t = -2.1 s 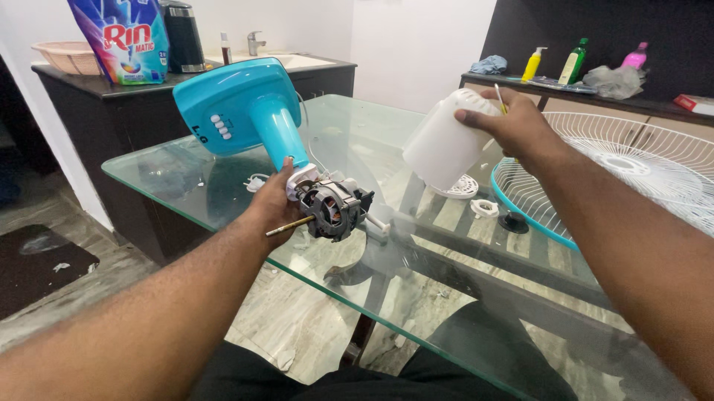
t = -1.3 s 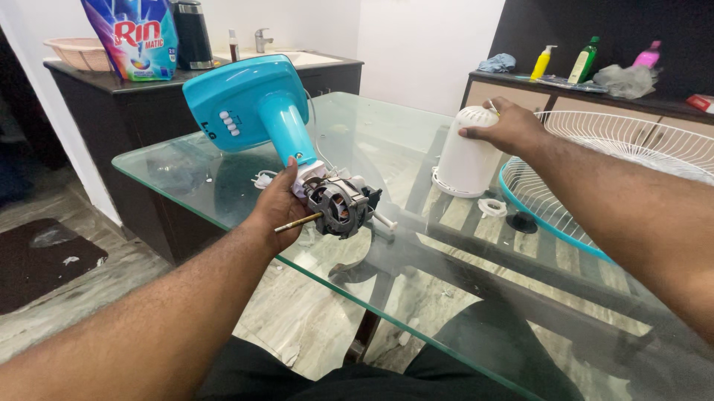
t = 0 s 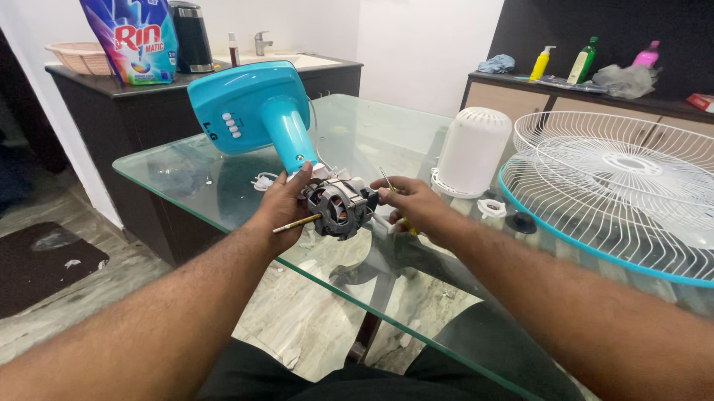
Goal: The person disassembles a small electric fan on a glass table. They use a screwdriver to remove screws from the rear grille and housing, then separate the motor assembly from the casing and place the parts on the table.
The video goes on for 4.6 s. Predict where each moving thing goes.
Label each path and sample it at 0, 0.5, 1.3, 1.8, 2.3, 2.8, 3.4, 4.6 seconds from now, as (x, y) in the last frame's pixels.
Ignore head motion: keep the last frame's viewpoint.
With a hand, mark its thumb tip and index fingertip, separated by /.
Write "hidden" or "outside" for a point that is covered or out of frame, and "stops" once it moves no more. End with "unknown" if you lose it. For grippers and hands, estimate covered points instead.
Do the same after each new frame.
teal fan body with exposed motor: (291, 140) (305, 140) (334, 145) (348, 147) (345, 145) (338, 137) stops
yellow screwdriver: (398, 198) (400, 202) (400, 205) (389, 210) (398, 212) (398, 218) (385, 231) (385, 235)
left hand: (308, 162)/(314, 165) (307, 162)/(322, 171) (324, 169)/(321, 181) (321, 163)/(318, 164) (370, 204)/(372, 186) (359, 202)/(363, 188) (359, 200)/(363, 184) (363, 198)/(373, 190)
right hand: (382, 193)/(373, 190) (376, 208)/(374, 195) (372, 214)/(385, 202) (357, 212)/(374, 204) (374, 209)/(377, 207) (384, 201)/(376, 202) (383, 216)/(373, 218) (389, 225)/(368, 223)

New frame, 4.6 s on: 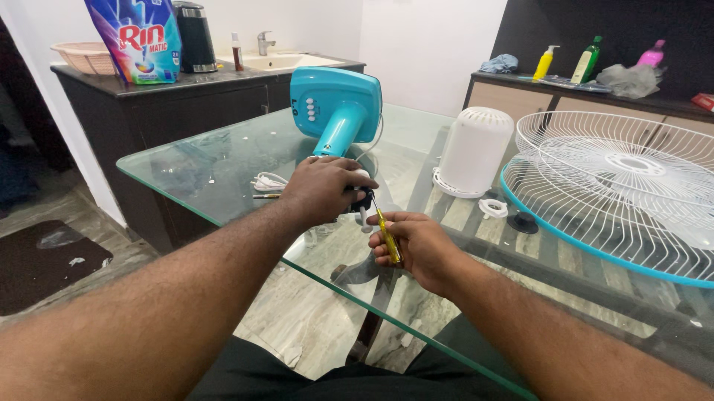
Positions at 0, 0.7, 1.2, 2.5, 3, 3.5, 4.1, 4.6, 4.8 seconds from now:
yellow screwdriver: (386, 233) (386, 226) (386, 226) (388, 226) (388, 229) (385, 228) (382, 217) (387, 226) (387, 229)
right hand: (390, 223)/(369, 221) (390, 218)/(370, 218) (391, 221)/(372, 219) (389, 217)/(371, 219) (384, 218)/(370, 229) (380, 218)/(369, 229) (376, 223)/(373, 232) (392, 216)/(373, 231) (387, 216)/(374, 231)

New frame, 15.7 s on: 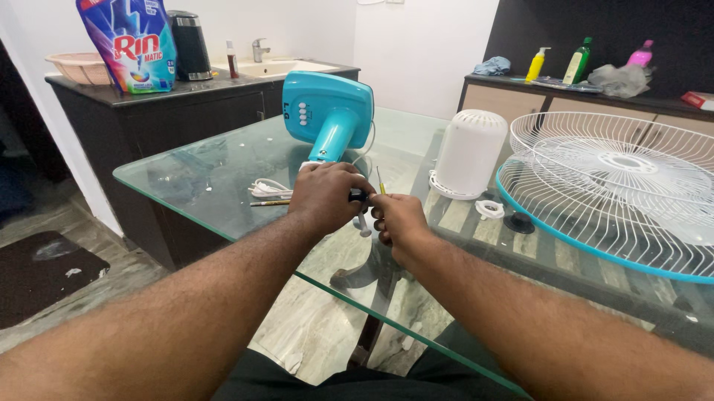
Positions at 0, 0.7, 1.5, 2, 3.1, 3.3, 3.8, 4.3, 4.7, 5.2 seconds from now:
yellow screwdriver: (383, 190) (380, 189) (423, 200) (441, 206) (394, 238) stops
left hand: (362, 206)/(367, 197) (362, 207)/(366, 195) (357, 203)/(366, 182) (353, 204)/(360, 186) (355, 204)/(357, 186) (351, 197)/(356, 180) (356, 190)/(360, 174) (365, 202)/(367, 184) stops
right hand: (372, 197)/(374, 205) (368, 199)/(371, 205) (414, 212)/(420, 209) (438, 219)/(445, 214) (389, 228)/(380, 233) (387, 229)/(380, 234) (383, 232)/(379, 234) stops

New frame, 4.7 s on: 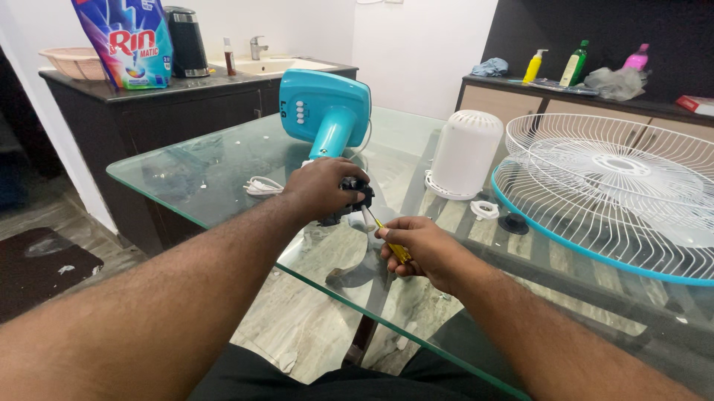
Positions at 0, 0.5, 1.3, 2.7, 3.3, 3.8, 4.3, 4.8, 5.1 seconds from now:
teal fan body with exposed motor: (330, 134) (330, 135) (328, 146) (360, 134) (360, 135) (380, 127) (369, 128) (368, 133) (370, 125)
yellow screwdriver: (392, 242) (391, 241) (399, 196) (396, 198) (392, 197) (388, 199) (394, 199) stops
left hand: (364, 201)/(364, 183) (363, 205)/(364, 188) (294, 197)/(272, 176) (372, 134)/(358, 140) (358, 129)/(354, 143) (388, 138)/(378, 148) (373, 126)/(367, 141) (368, 139)/(375, 119) (376, 149)/(380, 134)
right hand: (381, 232)/(377, 237) (380, 233)/(377, 237) (377, 210)/(383, 189) (369, 214)/(379, 195) (369, 213)/(375, 195) (373, 208)/(371, 198) (374, 210)/(373, 193) (372, 209)/(373, 198) (374, 211)/(372, 203)

